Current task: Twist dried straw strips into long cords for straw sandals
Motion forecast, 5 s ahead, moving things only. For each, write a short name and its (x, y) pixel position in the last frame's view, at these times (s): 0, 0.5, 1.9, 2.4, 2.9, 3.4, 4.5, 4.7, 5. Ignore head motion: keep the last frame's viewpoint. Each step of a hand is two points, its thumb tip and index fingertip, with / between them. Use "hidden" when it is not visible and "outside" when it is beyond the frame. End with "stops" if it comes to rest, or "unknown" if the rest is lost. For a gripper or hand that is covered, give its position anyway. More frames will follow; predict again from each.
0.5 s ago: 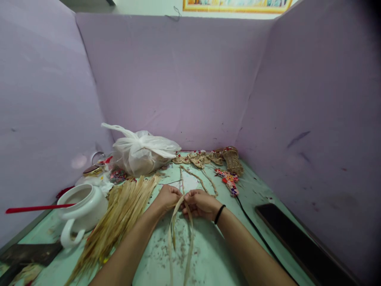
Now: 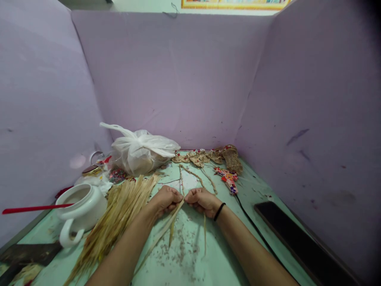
left hand: (183, 199)/(179, 202) (182, 201)/(181, 203) (184, 205)/(187, 206) (185, 204)/(187, 207) (183, 202)/(182, 205) (183, 202)/(184, 204) (187, 214)/(187, 217) (180, 201)/(182, 199) (185, 207)/(185, 211)
right hand: (185, 200)/(188, 200) (186, 200)/(188, 201) (185, 202)/(186, 204) (192, 203)/(192, 208) (191, 209)/(186, 215) (184, 206)/(183, 204) (186, 207)/(186, 207) stops

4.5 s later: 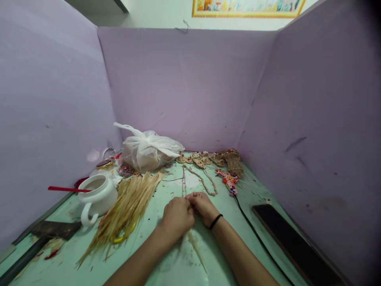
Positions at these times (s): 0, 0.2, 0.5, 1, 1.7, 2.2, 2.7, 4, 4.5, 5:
left hand: (189, 208)/(189, 211) (183, 196)/(184, 195) (187, 202)/(187, 205) (185, 203)/(183, 206) (185, 203)/(184, 205) (185, 208)/(187, 211) (183, 200)/(186, 205) (182, 200)/(178, 203) (181, 203)/(178, 204) (179, 208)/(180, 211)
right hand: (188, 202)/(188, 202) (187, 200)/(188, 204) (186, 203)/(186, 203) (190, 207)/(187, 212) (186, 202)/(187, 205) (188, 204)/(187, 204) (186, 201)/(188, 205) (182, 203)/(183, 200) (187, 199)/(186, 197) (185, 207)/(187, 209)

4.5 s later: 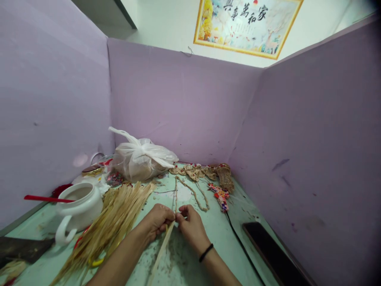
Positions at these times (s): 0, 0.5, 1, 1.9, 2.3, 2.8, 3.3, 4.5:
left hand: (173, 218)/(169, 220) (170, 224)/(171, 228) unknown
right hand: (178, 214)/(178, 212) (177, 223)/(178, 225) (178, 223)/(180, 224) (184, 226)/(178, 227) (176, 229)/(173, 234) (174, 221)/(178, 213) (176, 223)/(179, 228) (181, 224)/(178, 226)

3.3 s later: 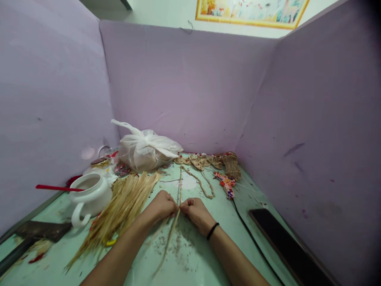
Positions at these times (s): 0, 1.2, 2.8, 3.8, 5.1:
dried straw strip: hidden hidden (145, 195) (201, 230) (189, 238)
right hand: (182, 210)/(185, 214) (186, 211)/(183, 213) (151, 171)/(152, 174) (189, 208)/(189, 215) (185, 207)/(185, 213)

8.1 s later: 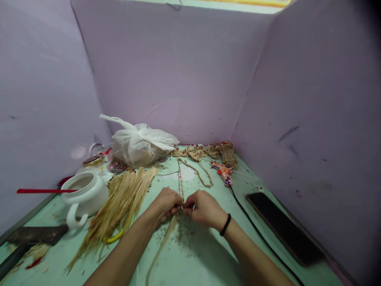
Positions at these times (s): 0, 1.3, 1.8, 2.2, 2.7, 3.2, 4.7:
left hand: (182, 203)/(181, 205) (178, 197)/(181, 202) (179, 207)/(179, 208) (181, 205)/(178, 207) (177, 207)/(178, 211) (185, 214)/(184, 214) (180, 207)/(180, 209)

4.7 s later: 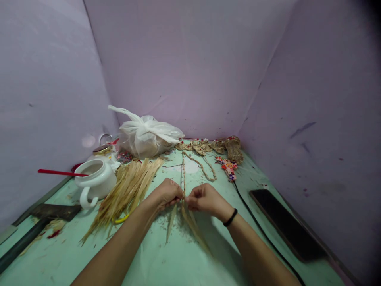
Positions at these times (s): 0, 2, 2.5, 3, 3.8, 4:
twisted straw cord: (184, 189) (188, 202) hidden hidden (184, 186) (184, 189)
dried straw strip: hidden hidden (151, 169) (145, 179) (200, 216) (200, 215)
left hand: (183, 197)/(182, 199) (191, 202)/(190, 201) unknown

